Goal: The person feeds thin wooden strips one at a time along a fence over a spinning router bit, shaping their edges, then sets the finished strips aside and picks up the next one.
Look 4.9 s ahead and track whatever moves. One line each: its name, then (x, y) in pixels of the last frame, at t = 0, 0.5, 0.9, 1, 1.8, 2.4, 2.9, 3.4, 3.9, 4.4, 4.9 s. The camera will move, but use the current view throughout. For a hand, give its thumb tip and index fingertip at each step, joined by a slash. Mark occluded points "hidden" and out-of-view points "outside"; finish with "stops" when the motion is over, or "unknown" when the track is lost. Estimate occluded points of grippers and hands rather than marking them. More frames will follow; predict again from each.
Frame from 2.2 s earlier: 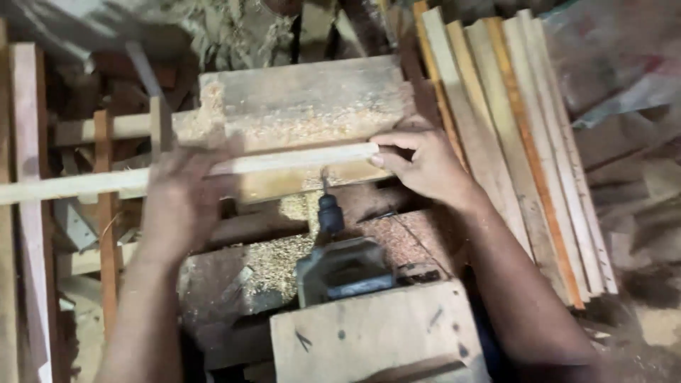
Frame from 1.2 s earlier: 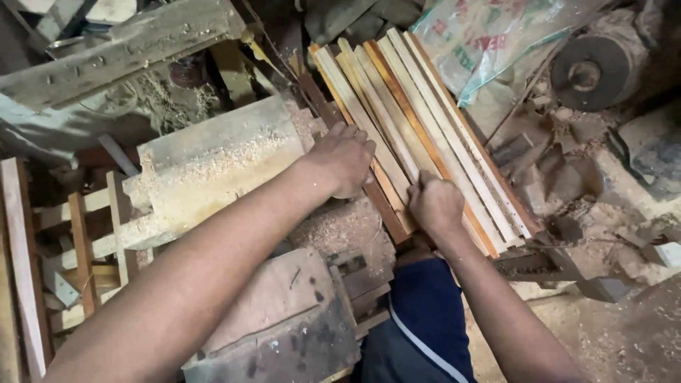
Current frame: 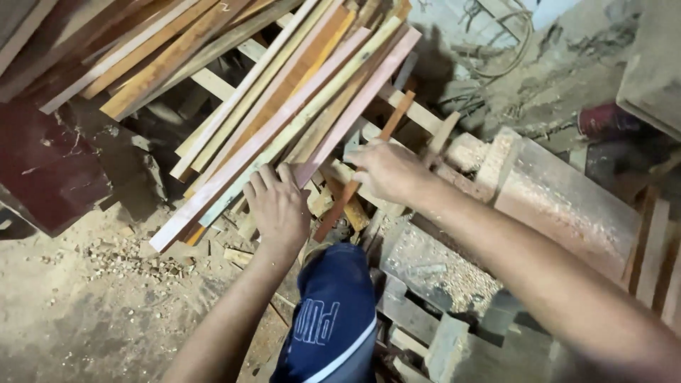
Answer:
pink wooden strip: (356, 106) (366, 111) (455, 157) (473, 169) (632, 284) (676, 314) (679, 321) (667, 314) (658, 311) (646, 301) (638, 294)
left hand: (305, 199)/(281, 179) (307, 201)/(280, 180) (317, 223)/(304, 199) (330, 220)/(320, 201) (509, 224)/(517, 216) (543, 245)/(555, 238) (550, 252)/(560, 243) (535, 244)/(545, 233) (497, 250)/(534, 226) (512, 234)/(531, 226) (513, 231)/(536, 223)
right hand: (356, 181)/(347, 164) (328, 174)/(323, 162) (383, 202)/(384, 188) (400, 206)/(405, 191) (599, 279)/(607, 262) (584, 271)/(604, 260) (579, 272)/(599, 263) (572, 263)/(590, 255) (569, 264)/(593, 251) (580, 273)/(601, 263) (575, 272)/(598, 257)

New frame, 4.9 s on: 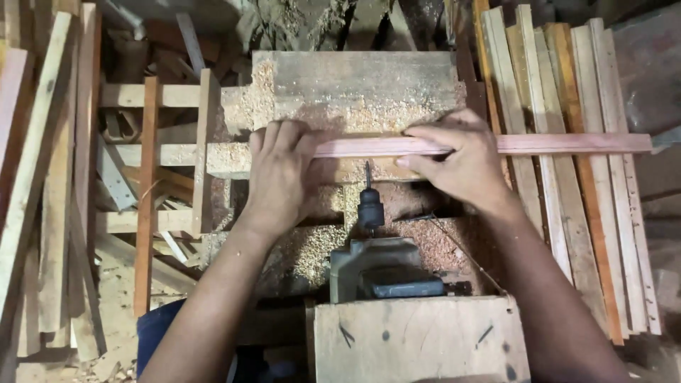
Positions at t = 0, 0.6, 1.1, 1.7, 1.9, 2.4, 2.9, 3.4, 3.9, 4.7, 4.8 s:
pink wooden strip: (479, 145) (424, 140) (401, 148) (391, 145) (384, 149) (377, 146) (361, 154) (346, 151) (331, 144) (306, 150) (304, 151)
left hand: (316, 167)/(326, 146) (274, 168)/(281, 142) (341, 167)/(329, 145) (342, 166)/(337, 139) (336, 169)/(326, 145) (324, 167)/(317, 146) (310, 173)/(306, 155) (337, 166)/(330, 144) (320, 162)/(316, 141) (337, 162)/(330, 140) (334, 167)/(323, 145)
right hand: (407, 164)/(413, 136) (443, 156)/(453, 130) (418, 161)/(429, 137) (406, 157)/(414, 135) (404, 161)/(412, 138) (407, 160)/(413, 135) (410, 164)/(419, 139) (396, 160)/(403, 139) (408, 157)/(415, 131) (397, 162)/(405, 139) (396, 162)/(403, 139)

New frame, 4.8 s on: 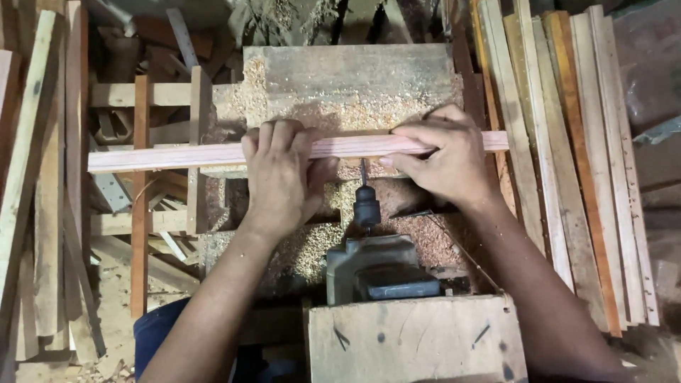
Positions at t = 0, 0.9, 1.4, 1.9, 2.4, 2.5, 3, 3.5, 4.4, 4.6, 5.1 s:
pink wooden strip: (298, 149) (294, 157) (202, 153) (201, 155) (204, 158) (200, 156) (188, 157) (188, 160) (168, 159) (167, 161) (198, 143)
left hand: (329, 165)/(317, 143) (324, 171)/(310, 155) (321, 164)/(316, 141) (337, 162)/(327, 141) (333, 164)/(323, 147) (331, 166)/(322, 142) (336, 164)/(323, 143) (336, 167)/(322, 148) (335, 164)/(321, 148) (333, 169)/(324, 151) (252, 156)/(254, 131)
right hand: (392, 158)/(399, 135) (385, 165)/(395, 135) (400, 156)/(400, 128) (396, 158)/(397, 134) (396, 163)/(397, 140) (395, 155)/(397, 130) (388, 158)/(385, 135) (387, 167)/(386, 141) (383, 160)/(380, 141) (383, 165)/(380, 144) (421, 147)/(417, 121)

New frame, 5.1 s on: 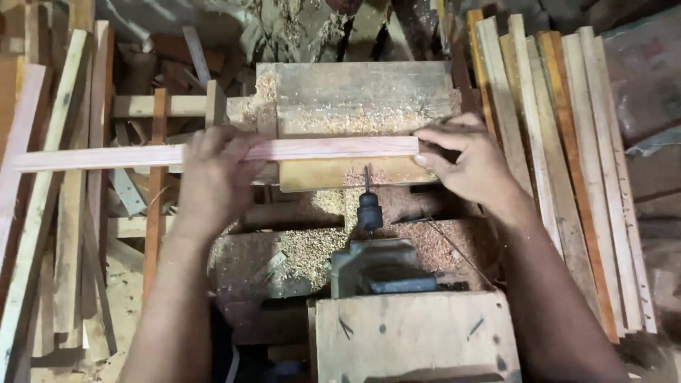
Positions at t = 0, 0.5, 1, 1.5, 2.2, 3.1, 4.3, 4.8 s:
pink wooden strip: (216, 153) (419, 148) (542, 147) (508, 125) hidden hidden hidden (478, 121)
pink wooden strip with dark grain: (13, 165) (13, 165) (13, 165) (13, 165) (13, 165) outside (480, 158) (502, 155)
left hand: (265, 166)/(267, 143) (414, 191)/(424, 165) (496, 233)/(489, 208) (494, 202)/(501, 157) (80, 268)/(56, 272) (17, 293)/outside (328, 173)/(327, 153) (348, 176)/(353, 156)
right hand: (422, 158)/(418, 134) (517, 247)/(520, 219) (552, 253)/(568, 240) (500, 192)/(509, 198) (185, 218)/(144, 190) (8, 268)/outside (426, 174)/(420, 142) (414, 170)/(420, 147)

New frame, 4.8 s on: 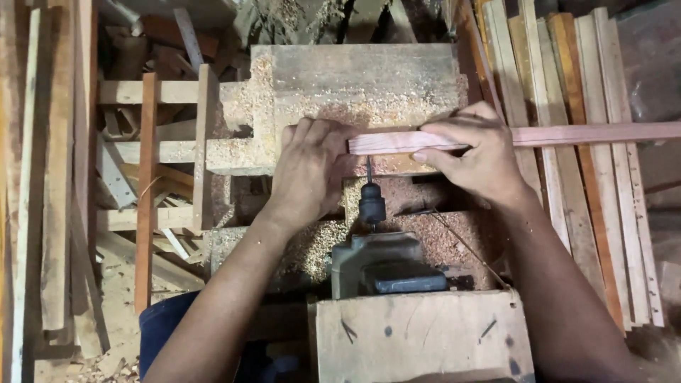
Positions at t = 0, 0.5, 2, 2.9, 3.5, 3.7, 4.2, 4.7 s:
pink wooden strip with dark grain: (518, 136) (510, 141) (491, 138) (492, 139) (446, 135) (433, 132) (409, 138) (401, 142)
left hand: (350, 161)/(355, 140) (351, 159)/(356, 143) (330, 163)/(325, 146) (330, 169)/(328, 147) (303, 162)/(299, 136) (288, 162)/(285, 138) (331, 161)/(325, 137) (347, 162)/(333, 140)
right hand: (419, 154)/(426, 131) (420, 155)/(426, 133) (411, 159)/(418, 134) (408, 162)/(412, 136) (433, 154)/(442, 122) (443, 151)/(454, 119) (426, 151)/(431, 127) (419, 154)/(428, 132)

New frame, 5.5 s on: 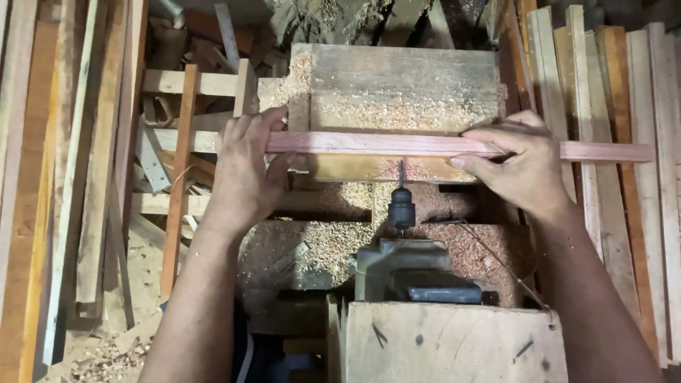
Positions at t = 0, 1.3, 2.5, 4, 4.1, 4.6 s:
pink wooden strip with dark grain: (458, 147) (438, 148) (417, 149) (394, 152) (390, 139) (378, 149)
left hand: (283, 159)/(282, 110) (372, 162)/(361, 137) (364, 165)/(356, 140) (340, 166)/(339, 144) (365, 164)/(362, 132) (357, 165)/(351, 142)
right hand: (458, 161)/(467, 135) (463, 161)/(477, 138) (444, 162)/(455, 139) (458, 166)/(472, 145) (454, 154)/(465, 133) (443, 163)/(454, 142)

